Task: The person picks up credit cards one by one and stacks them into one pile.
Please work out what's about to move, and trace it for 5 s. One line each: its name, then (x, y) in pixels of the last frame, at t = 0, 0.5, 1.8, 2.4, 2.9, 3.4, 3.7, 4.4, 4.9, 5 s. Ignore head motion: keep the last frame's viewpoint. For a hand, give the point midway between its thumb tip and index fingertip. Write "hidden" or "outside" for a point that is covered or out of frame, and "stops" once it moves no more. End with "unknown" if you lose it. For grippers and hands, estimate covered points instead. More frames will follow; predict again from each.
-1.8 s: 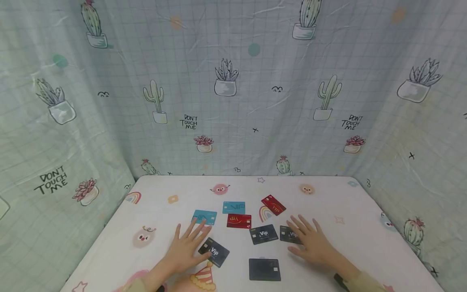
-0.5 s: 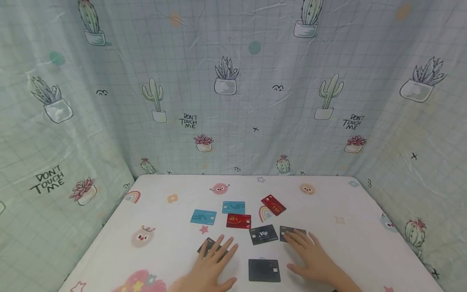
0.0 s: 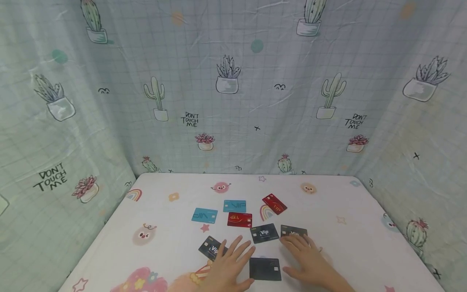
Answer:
left hand: (254, 265) (260, 269) (259, 273) (259, 272) stops
right hand: (281, 255) (277, 262) (274, 272) (274, 273) (274, 273) (274, 273) (273, 273) (272, 271) stops

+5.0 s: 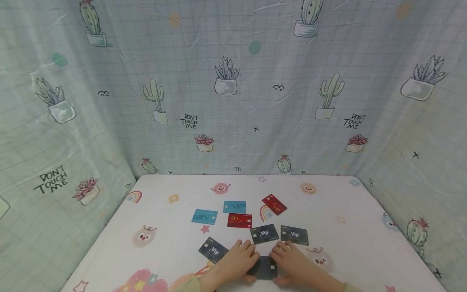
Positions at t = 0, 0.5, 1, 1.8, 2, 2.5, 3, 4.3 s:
plain black chip card: (263, 268) (260, 264) (258, 262) (250, 257) (249, 255) (244, 250) (240, 246) (235, 237)
left hand: (256, 271) (253, 267) (249, 266) (239, 259) (237, 258) (233, 253) (229, 247) (226, 238)
right hand: (269, 271) (267, 267) (264, 264) (255, 258) (254, 257) (251, 253) (248, 247) (243, 238)

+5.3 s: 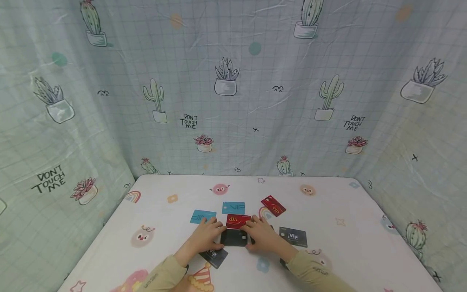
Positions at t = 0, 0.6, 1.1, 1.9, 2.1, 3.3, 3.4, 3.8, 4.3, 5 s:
left hand: (225, 238) (225, 238) (225, 237) (226, 237) (224, 237) (214, 243) (214, 244) (210, 251) (204, 253) (205, 251)
right hand: (241, 239) (241, 238) (241, 238) (241, 239) (241, 239) (238, 243) (237, 243) (233, 246) (226, 257) (219, 263)

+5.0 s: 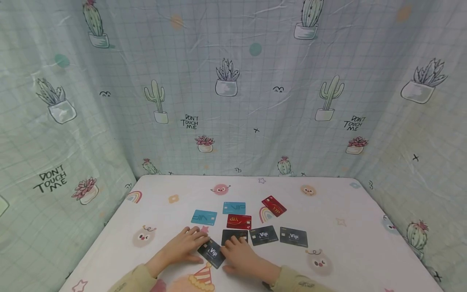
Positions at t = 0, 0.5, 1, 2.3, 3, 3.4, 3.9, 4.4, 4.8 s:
black VIP card: (212, 253) (213, 255) (216, 260) (215, 260) (215, 261) (216, 261) (218, 261) (222, 260) (225, 258)
left hand: (206, 251) (207, 255) (210, 262) (208, 263) (208, 264) (209, 264) (210, 264) (214, 263) (216, 262)

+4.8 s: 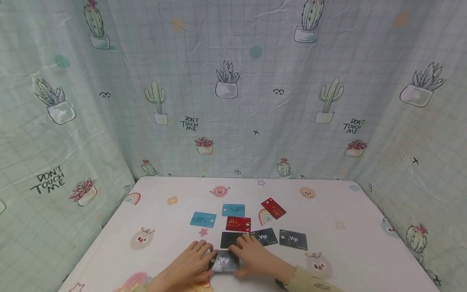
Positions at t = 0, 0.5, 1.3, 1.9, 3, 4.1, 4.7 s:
black VIP card: (224, 261) (229, 257) (234, 248) (235, 243) stops
left hand: (215, 264) (219, 261) (223, 250) (225, 245) (224, 241) stops
right hand: (228, 265) (234, 261) (241, 251) (242, 245) stops

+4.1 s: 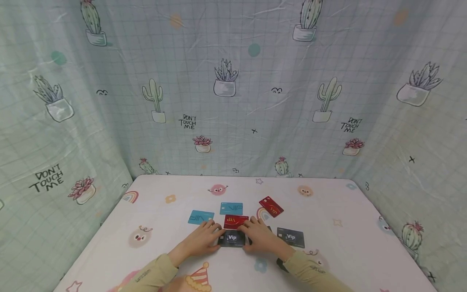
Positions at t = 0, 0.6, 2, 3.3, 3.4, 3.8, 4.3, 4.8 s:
left hand: (222, 240) (221, 240) (221, 240) (218, 232) (217, 230) (216, 222) (218, 213) (220, 208)
right hand: (239, 240) (238, 241) (239, 241) (243, 233) (243, 231) (244, 221) (241, 211) (238, 207)

